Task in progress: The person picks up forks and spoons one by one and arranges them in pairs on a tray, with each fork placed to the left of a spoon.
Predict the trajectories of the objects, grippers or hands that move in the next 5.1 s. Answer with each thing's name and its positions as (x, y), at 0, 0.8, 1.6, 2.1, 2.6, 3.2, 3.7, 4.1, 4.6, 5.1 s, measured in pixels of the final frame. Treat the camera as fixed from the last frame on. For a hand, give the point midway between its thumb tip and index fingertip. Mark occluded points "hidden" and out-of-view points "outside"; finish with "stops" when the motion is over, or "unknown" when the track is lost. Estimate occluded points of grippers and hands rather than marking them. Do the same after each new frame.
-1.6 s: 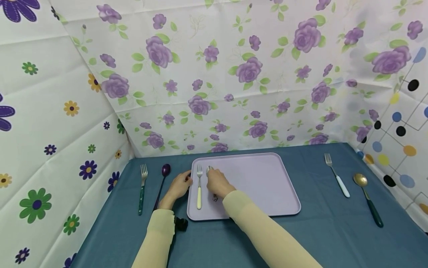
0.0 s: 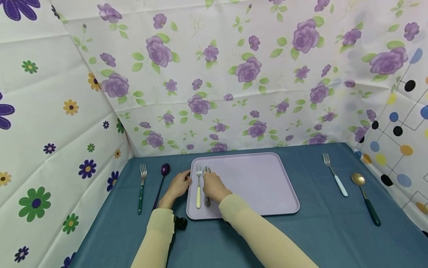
right hand: (203, 184) (204, 185) (209, 178) (217, 174) (225, 170) (237, 166) (247, 163) (254, 161) (266, 158) (277, 157)

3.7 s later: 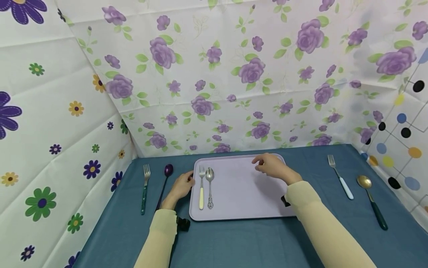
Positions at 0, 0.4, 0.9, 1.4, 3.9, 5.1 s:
right hand: (250, 165) (257, 162) (269, 159) (280, 159) (332, 171) (331, 171)

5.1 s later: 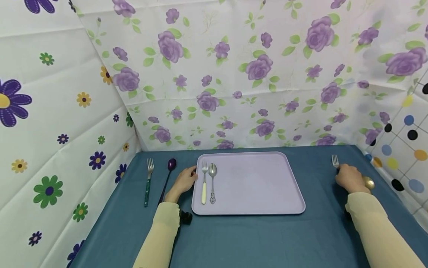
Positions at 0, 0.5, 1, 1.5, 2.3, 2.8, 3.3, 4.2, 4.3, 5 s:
fork with light blue handle: (343, 176) (343, 176) (341, 175) (330, 170) (317, 169) (311, 168) (306, 166) (293, 167) (292, 167) (283, 166)
right hand: (334, 172) (335, 171) (333, 168) (323, 162) (310, 162) (304, 161) (299, 161) (286, 161) (285, 161) (275, 161)

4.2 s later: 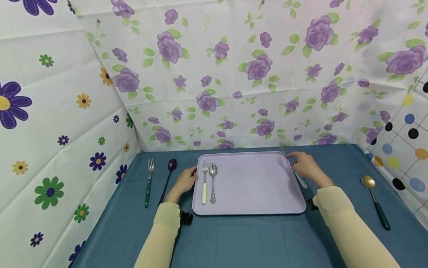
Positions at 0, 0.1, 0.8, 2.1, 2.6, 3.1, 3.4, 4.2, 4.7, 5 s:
fork with light blue handle: (294, 167) (292, 167) (283, 166) (264, 166) (254, 166) (249, 169) (246, 172) (239, 178) (236, 180) (233, 182)
right hand: (286, 160) (285, 161) (275, 161) (257, 163) (249, 163) (244, 166) (241, 167) (234, 173) (232, 176) (231, 177)

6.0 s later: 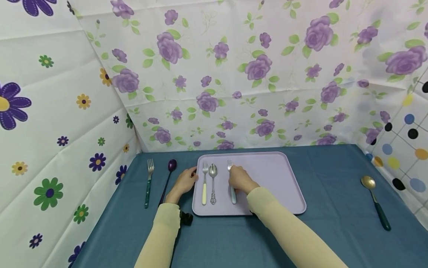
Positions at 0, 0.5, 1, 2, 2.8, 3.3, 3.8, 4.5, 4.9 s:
right hand: (230, 178) (229, 180) (228, 171) (241, 170) (253, 168) (261, 166) (272, 165) (284, 162) (293, 163)

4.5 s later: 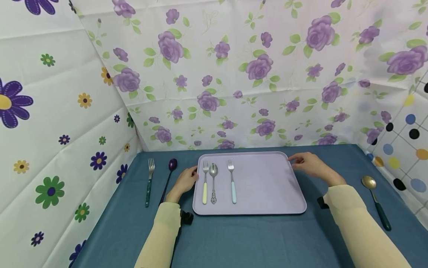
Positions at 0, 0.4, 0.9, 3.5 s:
right hand: (285, 162) (293, 163) (309, 163) unknown

